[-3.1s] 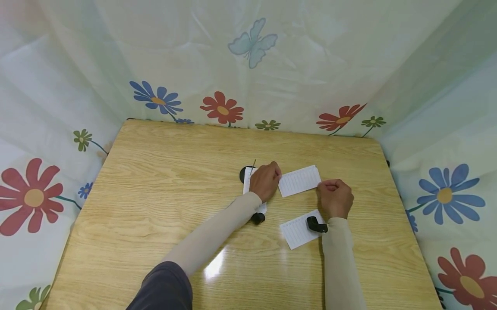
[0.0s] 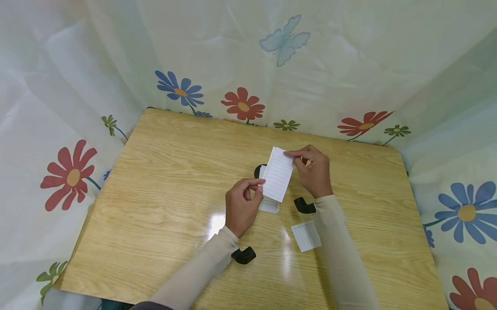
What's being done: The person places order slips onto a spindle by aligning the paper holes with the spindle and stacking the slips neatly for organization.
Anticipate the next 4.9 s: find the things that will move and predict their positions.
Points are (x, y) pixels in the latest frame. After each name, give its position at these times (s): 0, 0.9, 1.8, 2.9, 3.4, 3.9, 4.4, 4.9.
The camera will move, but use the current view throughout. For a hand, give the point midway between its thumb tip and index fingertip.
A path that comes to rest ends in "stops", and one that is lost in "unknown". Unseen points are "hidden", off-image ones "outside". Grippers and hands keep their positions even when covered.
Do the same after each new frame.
white lined order slip: (277, 174) (275, 175) (276, 174) (275, 174) (273, 178) (274, 179) (274, 182) (272, 186)
left hand: (274, 185) (273, 184) (273, 182) (273, 182) (272, 187) (275, 191) (276, 194) (275, 197)
right hand: (303, 154) (293, 150) (293, 150) (286, 150) (286, 154) (285, 157) (285, 160) (284, 164)

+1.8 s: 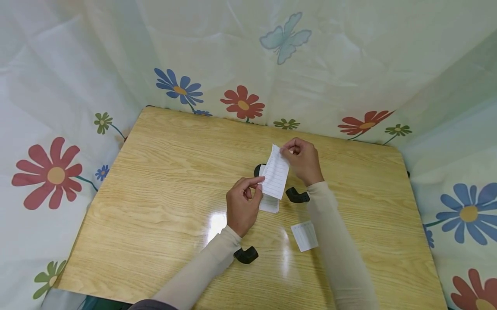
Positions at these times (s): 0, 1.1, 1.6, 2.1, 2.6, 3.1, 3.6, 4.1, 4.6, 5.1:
white lined order slip: (276, 173) (274, 173) (273, 177) (274, 179) (274, 182) (272, 185) (272, 188) (274, 189) stops
left hand: (273, 182) (272, 182) (272, 187) (275, 191) (275, 193) (275, 196) (275, 199) (275, 199) (278, 200) (291, 209)
right hand: (293, 150) (286, 149) (287, 154) (285, 157) (285, 160) (284, 164) (283, 167) (285, 167) (307, 161) (345, 179)

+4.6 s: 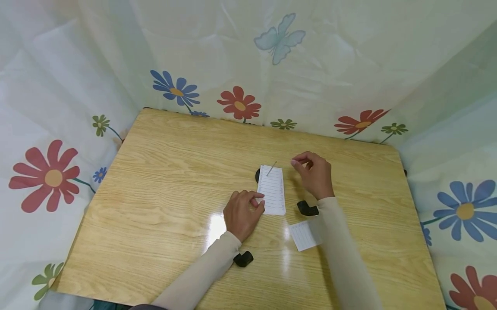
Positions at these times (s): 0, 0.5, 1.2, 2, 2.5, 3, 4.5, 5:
white lined order slip: (307, 234) (307, 234) (307, 234) (322, 233) (316, 218) (300, 201) (279, 181) (278, 180)
left hand: (274, 199) (288, 208) (308, 224) (308, 226) (302, 216) (290, 202) (286, 192) (286, 189)
right hand: (303, 161) (341, 178) (350, 230) (346, 231) (342, 211) (328, 187) (299, 154) (295, 152)

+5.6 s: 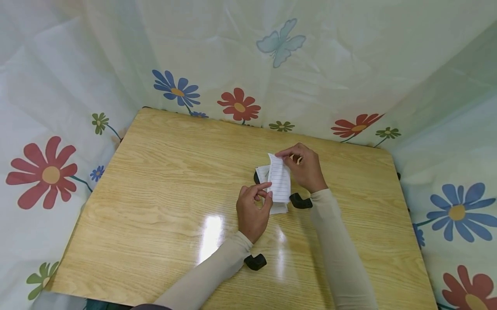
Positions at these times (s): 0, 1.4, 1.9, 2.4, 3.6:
white lined order slip: (279, 178) (274, 183) (273, 187) stops
left hand: (282, 188) (281, 193) (279, 196) stops
right hand: (291, 156) (286, 162) (283, 166) stops

